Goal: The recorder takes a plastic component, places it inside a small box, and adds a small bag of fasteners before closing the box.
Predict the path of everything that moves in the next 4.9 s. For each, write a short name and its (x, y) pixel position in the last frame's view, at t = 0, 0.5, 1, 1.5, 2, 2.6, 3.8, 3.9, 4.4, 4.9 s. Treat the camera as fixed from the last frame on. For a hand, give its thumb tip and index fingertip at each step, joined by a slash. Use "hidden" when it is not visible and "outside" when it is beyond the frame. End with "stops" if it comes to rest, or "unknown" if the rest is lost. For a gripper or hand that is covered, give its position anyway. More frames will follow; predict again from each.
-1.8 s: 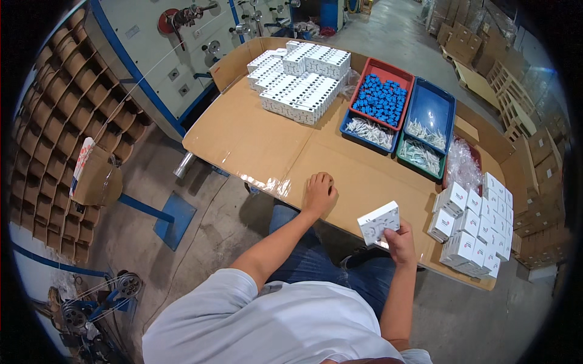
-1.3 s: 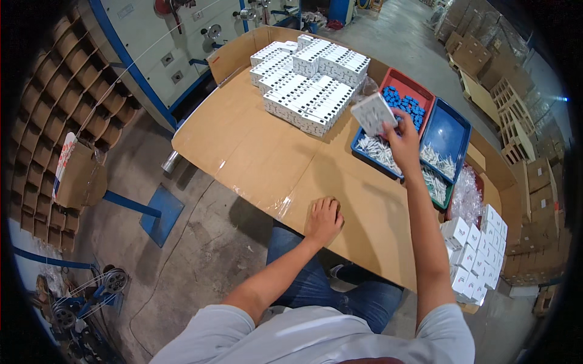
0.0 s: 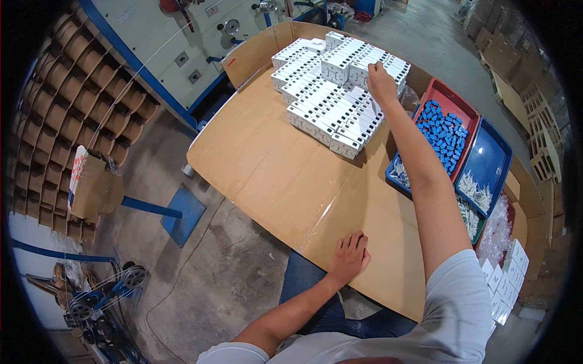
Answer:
left hand: (364, 250)/(365, 239) (365, 251)/(365, 239) (367, 251)/(366, 239) (364, 247)/(363, 236) (356, 236)/(354, 232) (358, 274)/(355, 281) (338, 301)/(337, 301) (330, 290)/(330, 290) stops
right hand: (369, 77)/(370, 71) (364, 74)/(368, 67) (368, 84)/(373, 76) (390, 266)/(390, 263) (401, 277)/(400, 274) (400, 278)/(398, 275) (478, 330)/(479, 328) (481, 335)/(481, 332) (482, 324)/(480, 331) (487, 330)/(484, 335)

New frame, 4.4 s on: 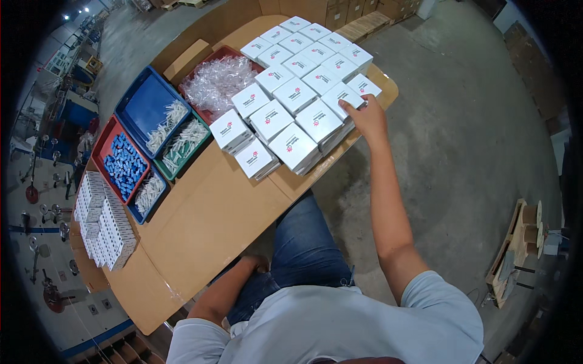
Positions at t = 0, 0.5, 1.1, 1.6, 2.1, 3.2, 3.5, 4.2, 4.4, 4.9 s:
white plastic box base: (343, 102) (353, 95) (281, 146) (207, 230) (191, 264) (170, 274) (170, 271) (175, 272) (168, 279) (174, 283)
white square box lid with logo: (343, 98) (353, 91) (292, 140) (219, 220) (204, 252) (185, 263) (186, 262) (189, 265) (181, 270) (184, 273)
left hand: (261, 271)/(263, 267) (266, 266)/(265, 264) (272, 259)/(272, 257) (227, 242)/(240, 226) (206, 239)/(218, 211) (212, 252)/(192, 226) (187, 253)/(191, 223) (167, 247)/(191, 229) (160, 251)/(187, 240) (179, 229)/(206, 236)
right hand: (340, 104)/(362, 100) (355, 93)/(371, 93) (313, 120)/(306, 108) (239, 184)/(227, 152) (215, 227)/(199, 199) (207, 252)/(195, 232) (196, 251)/(187, 205) (193, 272)/(177, 244) (192, 277)/(174, 249) (181, 278)/(170, 247)

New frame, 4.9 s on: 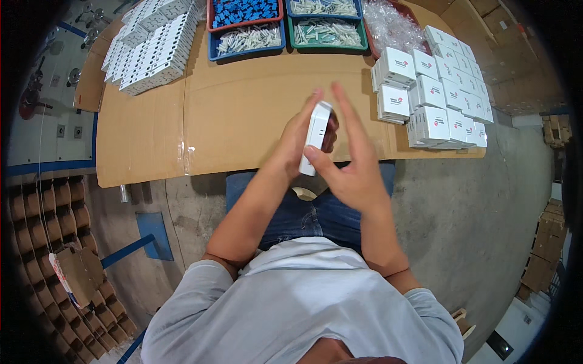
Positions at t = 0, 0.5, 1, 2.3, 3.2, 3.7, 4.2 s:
white plastic box base: (315, 137) (341, 126) (332, 132) (331, 138) (338, 140) (312, 132) (309, 120)
white square box lid with logo: (312, 137) (344, 124) (336, 130) (336, 138) (340, 136) (316, 126) (313, 118)
left hand: (314, 90)/(331, 122) (294, 105)/(338, 113) (321, 115)/(344, 120) (323, 131)/(341, 133) (305, 112)/(346, 126) (318, 126)/(305, 97) (342, 144)/(289, 88)
right hand: (318, 139)/(328, 96) (341, 136)/(358, 120) (326, 151)/(327, 107) (323, 172)/(323, 111) (328, 151)/(333, 129) (324, 163)/(325, 122) (323, 160)/(322, 122)

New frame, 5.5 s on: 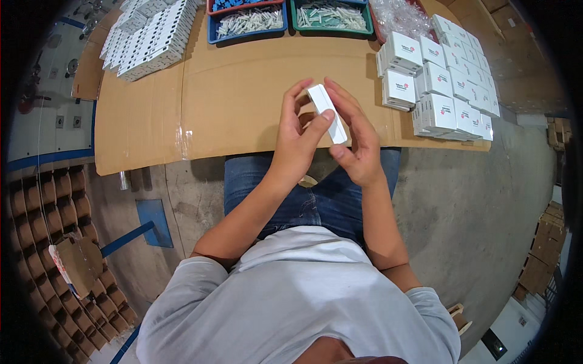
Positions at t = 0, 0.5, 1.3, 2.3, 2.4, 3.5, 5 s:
white plastic box base: (326, 115) (318, 100) (311, 108) (321, 124) (322, 124) (313, 119) (324, 120)
white square box lid with logo: (331, 113) (324, 96) (317, 106) (330, 124) (330, 124) (317, 118) (330, 120)
left hand: (331, 112)/(311, 82) (329, 130)/(294, 68) (324, 133)/(295, 83) (310, 109)/(324, 106) (310, 109)/(328, 112) (308, 113)/(325, 118) (315, 114)/(331, 115)
right hand: (327, 146)/(332, 92) (347, 131)/(339, 105) (337, 139)/(331, 117) (320, 158)/(332, 110) (319, 156)/(330, 108) (316, 144)/(314, 103) (313, 144)/(320, 101)

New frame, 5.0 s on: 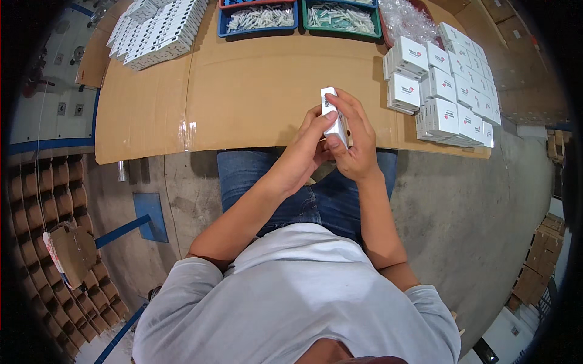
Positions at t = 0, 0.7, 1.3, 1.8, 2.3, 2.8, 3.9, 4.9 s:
white plastic box base: (332, 116) (334, 114) (330, 114) (323, 119) (322, 115) (320, 117) (317, 116) (267, 88)
white square box lid with logo: (338, 116) (338, 113) (335, 113) (332, 114) (329, 109) (326, 107) (346, 93) (326, 93)
left hand: (324, 110)/(339, 113) (331, 112)/(345, 118) (317, 111)/(338, 113) (320, 111)/(328, 105) (331, 120)/(322, 100) (326, 117)/(322, 101) (316, 125)/(310, 98) (275, 105)/(249, 71)
right hand: (322, 138)/(329, 97) (333, 131)/(331, 100) (329, 121)/(331, 95) (332, 133)/(332, 102) (338, 125)/(334, 102) (339, 117)/(333, 101) (368, 100)/(358, 99) (327, 109)/(335, 97)

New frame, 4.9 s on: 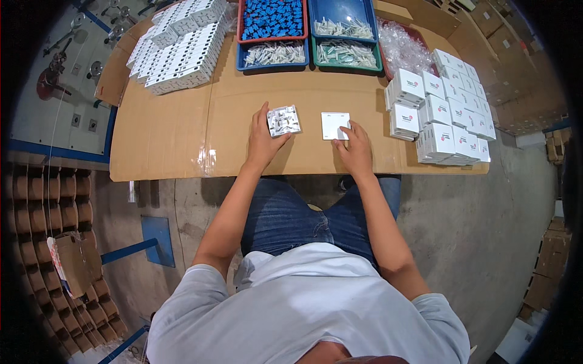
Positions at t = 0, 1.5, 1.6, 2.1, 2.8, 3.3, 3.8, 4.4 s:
small clear plastic bag: hidden hidden (416, 49) (424, 42) (337, 111) (334, 118) (327, 120) (335, 123)
left hand: (289, 137)/(266, 104) (280, 138)/(263, 115) (280, 138)/(264, 115) (279, 135)/(262, 115) (322, 106)/(337, 102) (320, 113)/(336, 111) (312, 114)/(325, 108) (327, 128)/(328, 118)
right hand: (337, 140)/(343, 129) (420, 50)/(420, 48) (418, 52)/(419, 49) (434, 47)/(432, 48) (371, 123)/(365, 122) (353, 120)/(346, 123) (340, 130)/(336, 132) (339, 128)/(337, 121)

